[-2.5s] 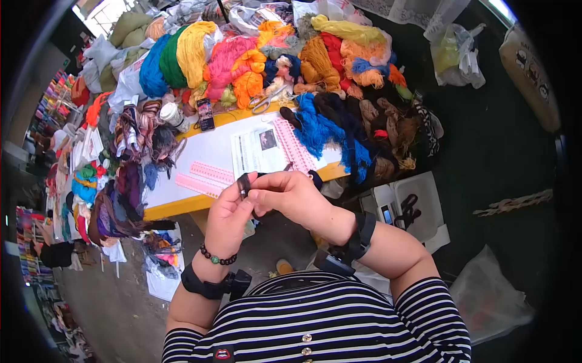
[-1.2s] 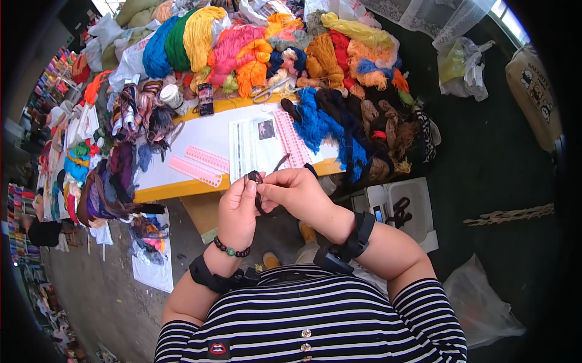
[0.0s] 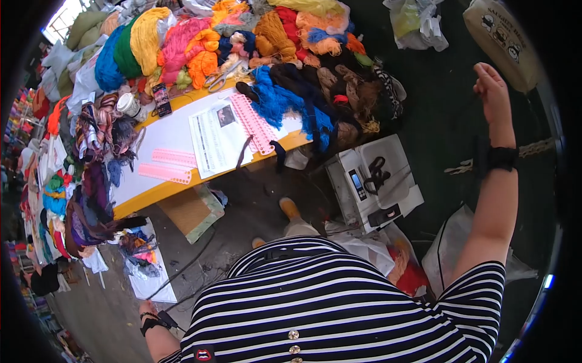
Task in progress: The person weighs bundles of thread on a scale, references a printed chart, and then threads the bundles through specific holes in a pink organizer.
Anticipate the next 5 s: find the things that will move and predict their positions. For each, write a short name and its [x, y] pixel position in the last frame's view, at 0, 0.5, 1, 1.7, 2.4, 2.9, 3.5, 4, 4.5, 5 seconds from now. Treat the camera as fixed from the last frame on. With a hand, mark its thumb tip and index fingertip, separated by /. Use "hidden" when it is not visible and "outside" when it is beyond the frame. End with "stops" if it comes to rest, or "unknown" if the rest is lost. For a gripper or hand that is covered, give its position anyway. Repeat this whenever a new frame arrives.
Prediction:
dark brown thread bundle: [376, 175] [376, 175] [376, 175] [376, 175] [378, 173] [289, 160] [172, 183] [171, 177] [313, 104] [452, 114]
thin dark thread strands: [177, 272] [182, 264] [187, 256] [188, 254] [193, 244] [179, 189] [153, 196] [146, 191] [152, 254] hidden
left hand: [145, 298]/[148, 300] [156, 287]/[160, 289] [155, 272]/[160, 275] [155, 266]/[160, 270] [163, 249]/[169, 252] [171, 193]/[186, 183] [160, 206]/[162, 179] [144, 194]/[159, 188] [131, 265]/[126, 260] [156, 275]/[156, 272]
right hand: [478, 65]/[474, 64] [510, 119]/[506, 110] [421, 150]/[421, 151] [376, 196]/[377, 194] [360, 193]/[369, 185] [291, 157]/[296, 166] [163, 202]/[167, 211] [162, 195]/[159, 200] [376, 70]/[374, 73] [503, 78]/[503, 88]

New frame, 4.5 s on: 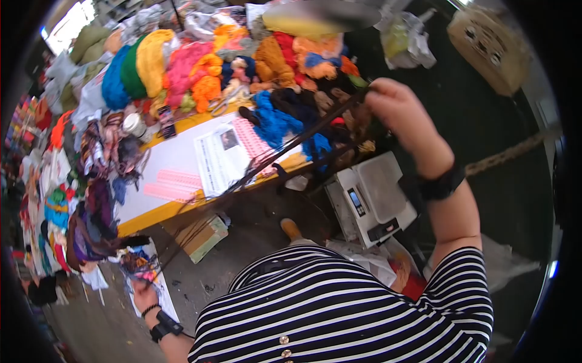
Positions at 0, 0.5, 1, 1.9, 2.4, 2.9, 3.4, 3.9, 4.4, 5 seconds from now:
dark brown thread bundle: [314, 129] [439, 128] [439, 158] [381, 188] [379, 189] [379, 189] [377, 189] [365, 180] [242, 183] [189, 198]
thin dark thread strands: [159, 270] hidden hidden [178, 288] [182, 278] [190, 286] [183, 285] [205, 269] [181, 217] [172, 213]
left hand: [138, 280]/[133, 275] [161, 291]/[162, 289] [151, 296]/[155, 296] [143, 299]/[148, 297] [147, 294]/[151, 293] [150, 296]/[154, 295] [153, 298]/[156, 297] [172, 256]/[178, 255] [184, 217]/[197, 214] [180, 207]/[186, 202]
right hand: [368, 97]/[365, 100] [482, 88]/[483, 98] [482, 121]/[481, 123] [369, 201]/[373, 198] [372, 211]/[375, 206] [365, 211]/[368, 205] [358, 207]/[366, 202] [366, 176]/[364, 177] [241, 170]/[239, 175] [190, 207]/[189, 211]

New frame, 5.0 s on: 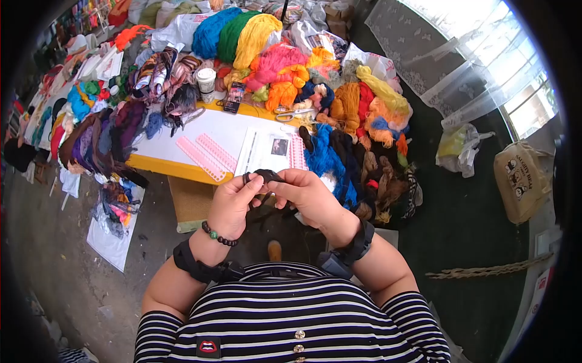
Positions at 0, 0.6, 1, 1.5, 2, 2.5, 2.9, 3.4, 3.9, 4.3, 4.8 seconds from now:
dark brown thread bundle: [267, 176] [275, 178] [269, 179] [296, 185] [329, 175] [283, 216] [307, 204] [357, 191] hidden hidden hidden
thin dark thread strands: [246, 179] [245, 176] [239, 177] [144, 210] [137, 239] [265, 205] [285, 196] [257, 196] [271, 188] [281, 187] [275, 182]
pink thread organizer: [297, 152] [297, 152] [297, 152] [297, 152] [297, 152] [297, 152] [297, 152] [297, 152] [297, 152] [301, 166] [304, 179]
left hand: [258, 179]/[264, 178] [256, 177]/[262, 175] [250, 178]/[256, 176] [101, 196]/[100, 195] [122, 228]/[126, 219] [277, 208]/[283, 218] [300, 201]/[301, 203] [253, 196]/[258, 197] [280, 187]/[281, 189] [293, 190]/[289, 189] [278, 192]/[282, 190]
right hand: [272, 185]/[266, 187] [272, 183]/[269, 184] [267, 184]/[262, 186] [322, 172]/[317, 172] [343, 165]/[339, 161] [293, 213]/[291, 206] [319, 188]/[317, 193] [375, 172]/[377, 171] [314, 185]/[314, 188] [309, 190]/[309, 193] [320, 162]/[323, 153]

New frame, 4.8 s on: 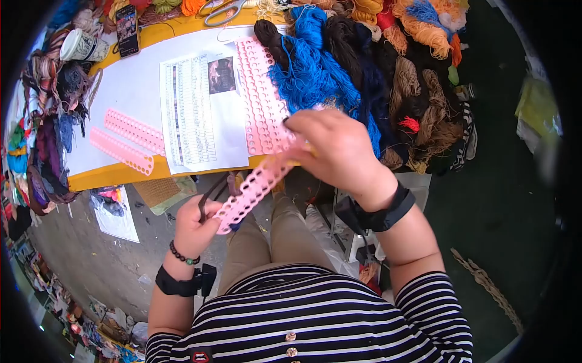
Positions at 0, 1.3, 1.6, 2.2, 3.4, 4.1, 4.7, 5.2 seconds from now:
dark brown thread bundle: hidden hidden hidden hidden [338, 139] [275, 130] [259, 132] [256, 130]
thin dark thread strands: [207, 198] [225, 147] [220, 147] [236, 135] [234, 117] [235, 114] [217, 117] [223, 118]
pink thread organizer: [259, 184] [269, 127] stops
left hand: [217, 217]/[223, 210] [197, 160]/[208, 147] [194, 176]/[204, 165] [257, 136]/[250, 126] [260, 128]/[252, 105] [256, 128]/[251, 111] [229, 128]/[223, 114] [239, 126]/[230, 116]
right hand: [290, 149]/[294, 123] [273, 142]/[271, 145] [276, 136]/[275, 142] [273, 146]/[272, 149] [270, 119]/[269, 131] [268, 129]/[273, 128] [261, 136]/[272, 129] [261, 137]/[272, 129]

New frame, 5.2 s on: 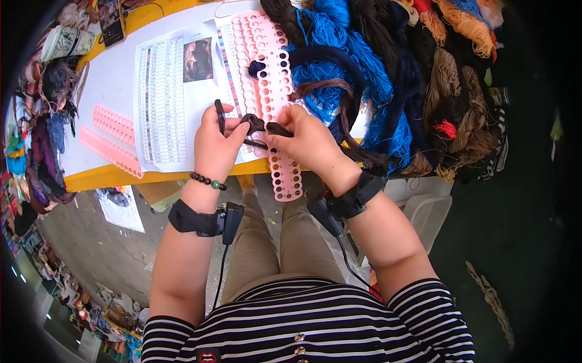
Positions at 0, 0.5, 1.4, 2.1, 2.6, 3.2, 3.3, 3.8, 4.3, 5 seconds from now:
dark brown thread bundle: [264, 126] [253, 128] [283, 134] [252, 194] [236, 243] [215, 256] [214, 270] [150, 224] [245, 175] [245, 89]
thin dark thread strands: [220, 113] [215, 122] [259, 106] [193, 171] [160, 212] [177, 340] [184, 361] [141, 281] [167, 269] [173, 278]
pink thread organizer: [279, 124] [280, 124] [287, 123] [301, 155] [309, 233] [333, 252] [352, 265] [315, 274] [463, 113] [341, 88]
left hand: [242, 124]/[230, 110] [231, 132]/[227, 115] [276, 145]/[281, 101] [165, 206]/[164, 175] [117, 254]/[109, 233] [76, 332]/[62, 291] [81, 350]/[61, 310] [71, 286]/[63, 262] [143, 293]/[149, 293] [157, 297]/[160, 298]
right hand: [269, 139]/[283, 128] [273, 135]/[284, 126] [299, 119]/[295, 122] [313, 189]/[301, 200] [334, 272]/[316, 270] [362, 277]/[348, 282] [373, 288]/[360, 298] [351, 289]/[331, 284] [466, 122]/[450, 120] [215, 156]/[202, 124]

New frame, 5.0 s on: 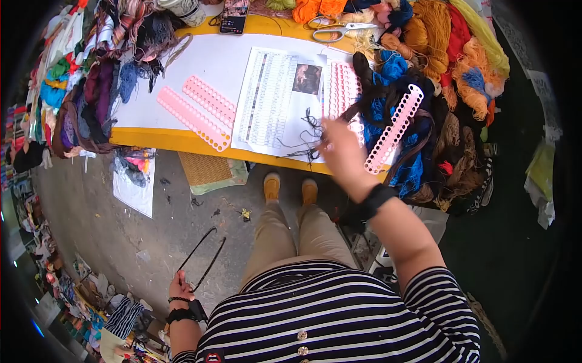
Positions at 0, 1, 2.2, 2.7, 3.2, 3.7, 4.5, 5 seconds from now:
thin dark thread strands: [200, 256] [249, 169] [245, 176] [245, 178] stops
printed paper chart: [280, 103] [286, 130] [289, 132] [293, 128] [292, 123] [291, 132] [290, 137] [290, 141]
left hand: [176, 271]/[180, 272] [254, 170]/[255, 173] [256, 170]/[255, 176] [256, 173]/[254, 179] stops
right hand: [320, 147]/[323, 124] [293, 175]/[299, 174] [319, 185]/[319, 181] [354, 113]/[356, 110] [363, 89]/[366, 82] [345, 109]/[348, 104] [341, 123]/[344, 117] [334, 132]/[336, 125]

